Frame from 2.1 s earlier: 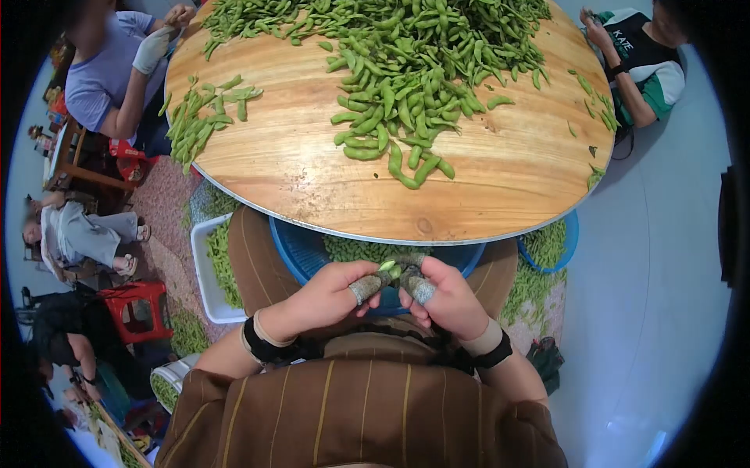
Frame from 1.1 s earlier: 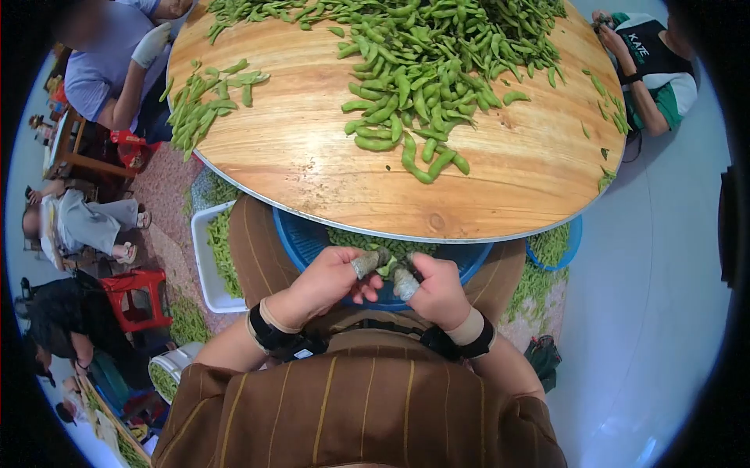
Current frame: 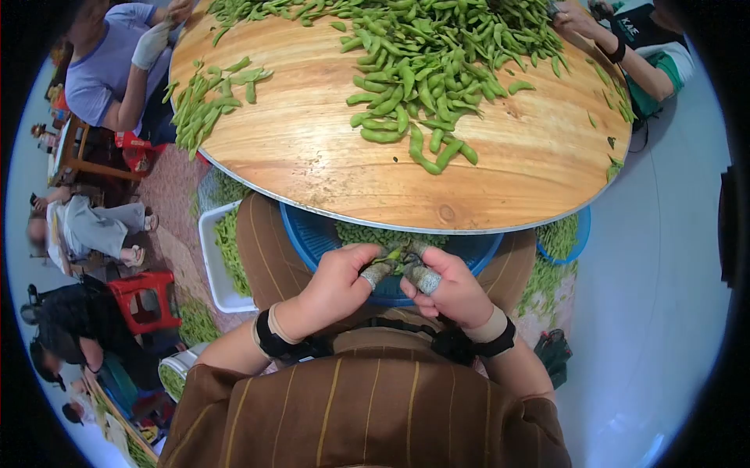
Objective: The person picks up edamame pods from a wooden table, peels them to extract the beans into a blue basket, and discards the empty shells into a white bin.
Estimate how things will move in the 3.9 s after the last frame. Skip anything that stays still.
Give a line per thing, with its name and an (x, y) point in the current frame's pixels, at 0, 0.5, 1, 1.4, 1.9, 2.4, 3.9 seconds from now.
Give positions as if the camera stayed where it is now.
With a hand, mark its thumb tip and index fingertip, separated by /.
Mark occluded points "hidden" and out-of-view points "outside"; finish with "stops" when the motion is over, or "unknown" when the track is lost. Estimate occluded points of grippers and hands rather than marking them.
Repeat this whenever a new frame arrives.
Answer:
curved green edamame pod: (418, 153) (418, 153) (418, 153) (418, 153) (420, 149) (412, 210) (410, 259)
left hand: (382, 261)/(386, 258) (398, 272)/(397, 275) (383, 258)/(400, 247) (378, 270)/(381, 262) (379, 188)/(397, 157) (243, 227)/(227, 188) (397, 277)/(403, 275)
right hand: (412, 278)/(398, 261) (415, 285)/(397, 276) (419, 262)/(408, 253) (421, 276)/(416, 259) (444, 198)/(445, 172) (437, 233)/(438, 204) (430, 276)/(411, 266)

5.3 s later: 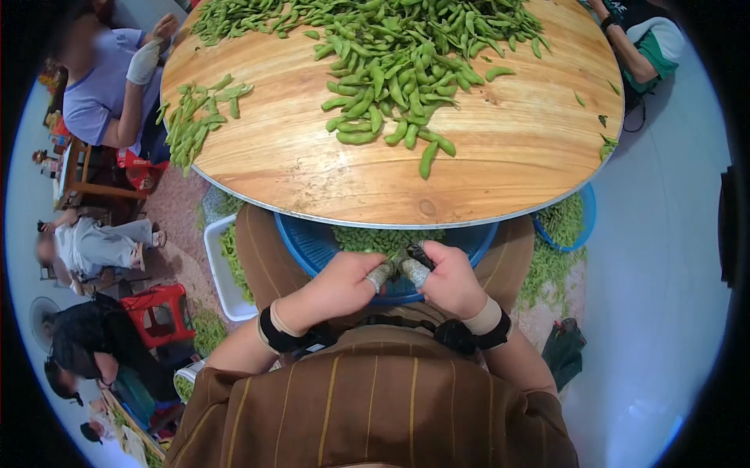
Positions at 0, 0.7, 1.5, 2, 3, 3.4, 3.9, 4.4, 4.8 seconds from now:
curved green edamame pod: (398, 260) (392, 260) (395, 254) (393, 274) hidden hidden hidden hidden hidden
green edamame pod: (428, 159) (428, 159) (428, 159) (428, 159) (397, 185) (402, 227) (398, 236) (392, 262) (396, 259)
left hand: (383, 275)/(388, 277) (379, 256)/(392, 247) (373, 266)/(376, 270) (379, 285)/(388, 289) (268, 248)/(267, 228) (387, 261)/(397, 245) (373, 263)/(384, 240) (389, 282)/(386, 277) (386, 281)/(382, 283)
right hand: (406, 267)/(416, 268) (411, 280)/(419, 273) (418, 265)/(420, 254) (397, 277)/(401, 270) (418, 209)/(420, 187) (427, 252)/(423, 216) (421, 264)/(401, 234) (413, 276)/(396, 270) (414, 277)/(401, 265)

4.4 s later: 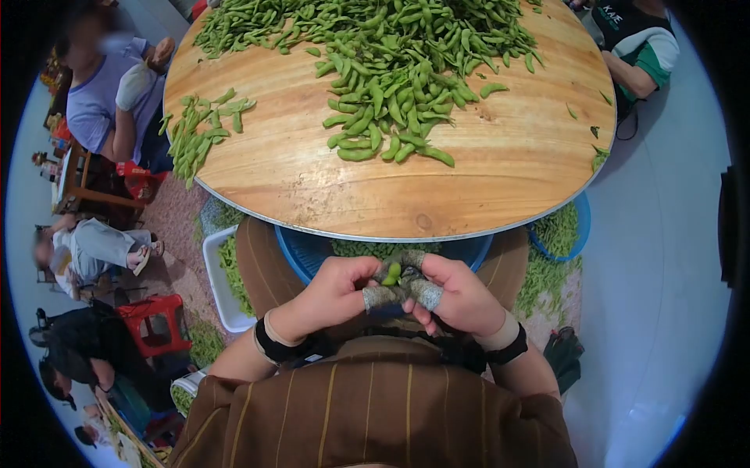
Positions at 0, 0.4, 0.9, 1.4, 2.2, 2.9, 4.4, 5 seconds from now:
green edamame pod: (391, 274) (395, 271) (392, 293) (373, 296) (386, 281) (375, 279) hidden hidden
long green edamame pod: (437, 156) (437, 156) (437, 156) (437, 156) (437, 156) (437, 156) (433, 159) (411, 229)
left hand: (388, 292)/(386, 288) (385, 292)/(381, 294) (369, 310)/(378, 294) (361, 311)/(365, 308) (366, 277)/(373, 278) (359, 279)/(360, 280) (219, 270)/(210, 246) (392, 259)/(401, 253)
right hand: (411, 287)/(395, 281) (412, 288)/(400, 277) (406, 301)/(414, 290) (392, 314)/(395, 298) (394, 293)/(404, 283) (396, 284)/(399, 270) (456, 187)/(452, 163) (430, 257)/(419, 230)

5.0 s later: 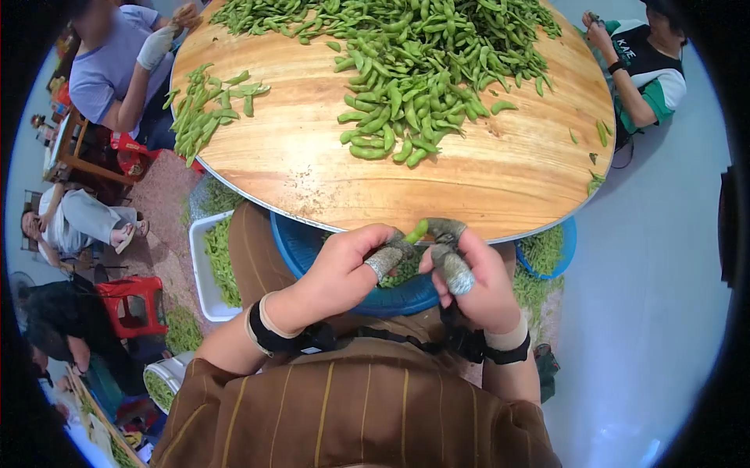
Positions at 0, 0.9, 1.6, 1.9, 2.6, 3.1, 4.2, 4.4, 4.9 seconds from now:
long green edamame pod: (416, 232) (401, 267) (394, 273) (387, 283) (395, 281) (390, 271) hidden hidden hidden
green edamame pod: hidden hidden hidden hidden hidden hidden (430, 154) (402, 222) (377, 282)
left hand: (397, 259)/(405, 254) (389, 281)/(393, 277) (376, 283)/(385, 288) (368, 292)/(389, 282) (391, 272)/(396, 281) (387, 278)/(393, 283) (223, 289)/(212, 262) (280, 288)/(279, 267) (364, 299)/(374, 292)
right hand: (436, 260)/(426, 232) (419, 281)/(405, 271) (411, 285)/(404, 285) (400, 287)/(407, 269) (405, 264)/(398, 256) (405, 265)/(400, 247) (441, 173)/(445, 158) (420, 232)/(422, 217) (398, 317)/(388, 296)

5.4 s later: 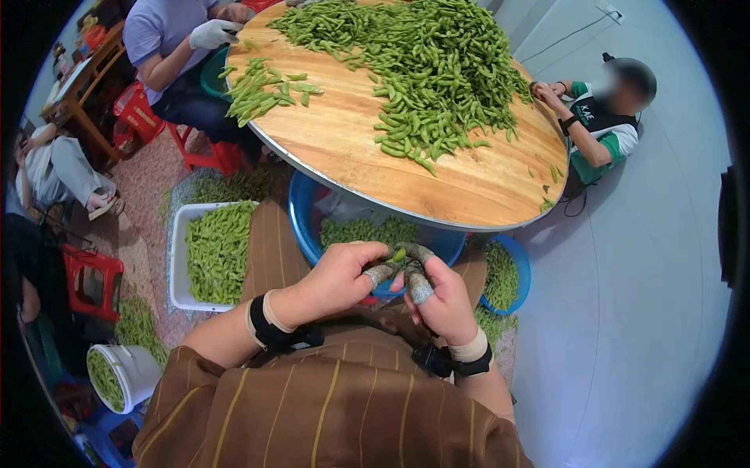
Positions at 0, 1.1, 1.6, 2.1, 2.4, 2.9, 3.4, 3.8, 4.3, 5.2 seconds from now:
green edamame pod: (398, 255) (407, 231) (399, 238) (392, 238) (393, 238) hidden hidden hidden hidden hidden
slender green edamame pod: (425, 166) (425, 166) (425, 166) (425, 166) (425, 166) (425, 166) (425, 166) (423, 163) (403, 242) (393, 270)
left hand: (383, 269)/(387, 263) (399, 238)/(393, 235) (385, 248)/(395, 245) (375, 251)/(391, 225) (388, 251)/(397, 230) (267, 245)/(277, 229) (350, 288)/(354, 283) (345, 296)/(355, 295) (406, 244)/(414, 251) (388, 277)/(384, 275)
right hand: (414, 281)/(400, 258) (419, 244)/(407, 236) (403, 244)/(407, 230) (401, 257)/(399, 250) (399, 254)/(394, 252) (400, 264)/(399, 258) (422, 256)/(425, 252) (431, 168)/(438, 166) (416, 256)/(425, 243) (411, 284)/(398, 263)

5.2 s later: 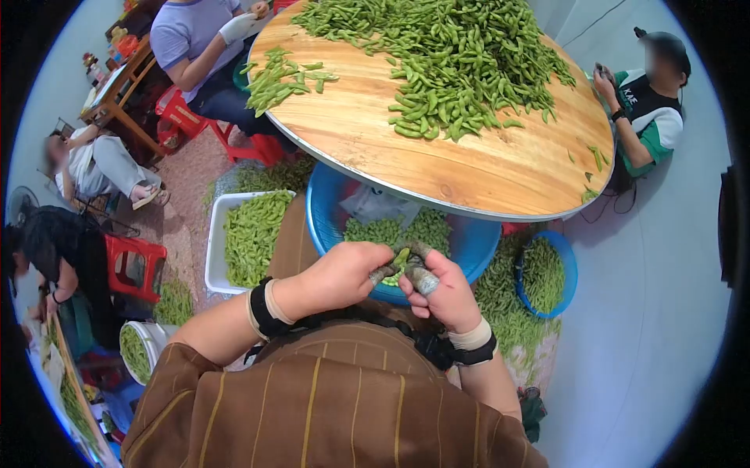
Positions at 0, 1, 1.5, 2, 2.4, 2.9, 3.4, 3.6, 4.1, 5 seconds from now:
slender green edamame pod: (401, 259) (395, 250) (385, 249) (375, 252) (299, 218) hidden hidden hidden hidden hidden
plump green edamame pod: (408, 132) (408, 132) (408, 132) (408, 132) (408, 132) (401, 152) (382, 213) (386, 219) (391, 241) (381, 243)
left hand: (389, 265)/(386, 263) (382, 259)/(389, 266) (373, 250)/(378, 254) (358, 260)/(372, 263) (288, 230)/(294, 211) (323, 213)/(326, 194) (371, 226)/(381, 226) (376, 233)/(385, 230) (379, 249)/(381, 248) (378, 253)/(382, 256)
right hand: (412, 275)/(401, 251) (405, 256)/(405, 247) (406, 247)/(413, 233) (387, 254)/(386, 235) (405, 195)/(408, 184) (398, 160)/(403, 145) (401, 228)/(397, 216) (396, 244)/(393, 234) (404, 245)/(393, 234) (394, 253)/(400, 243)

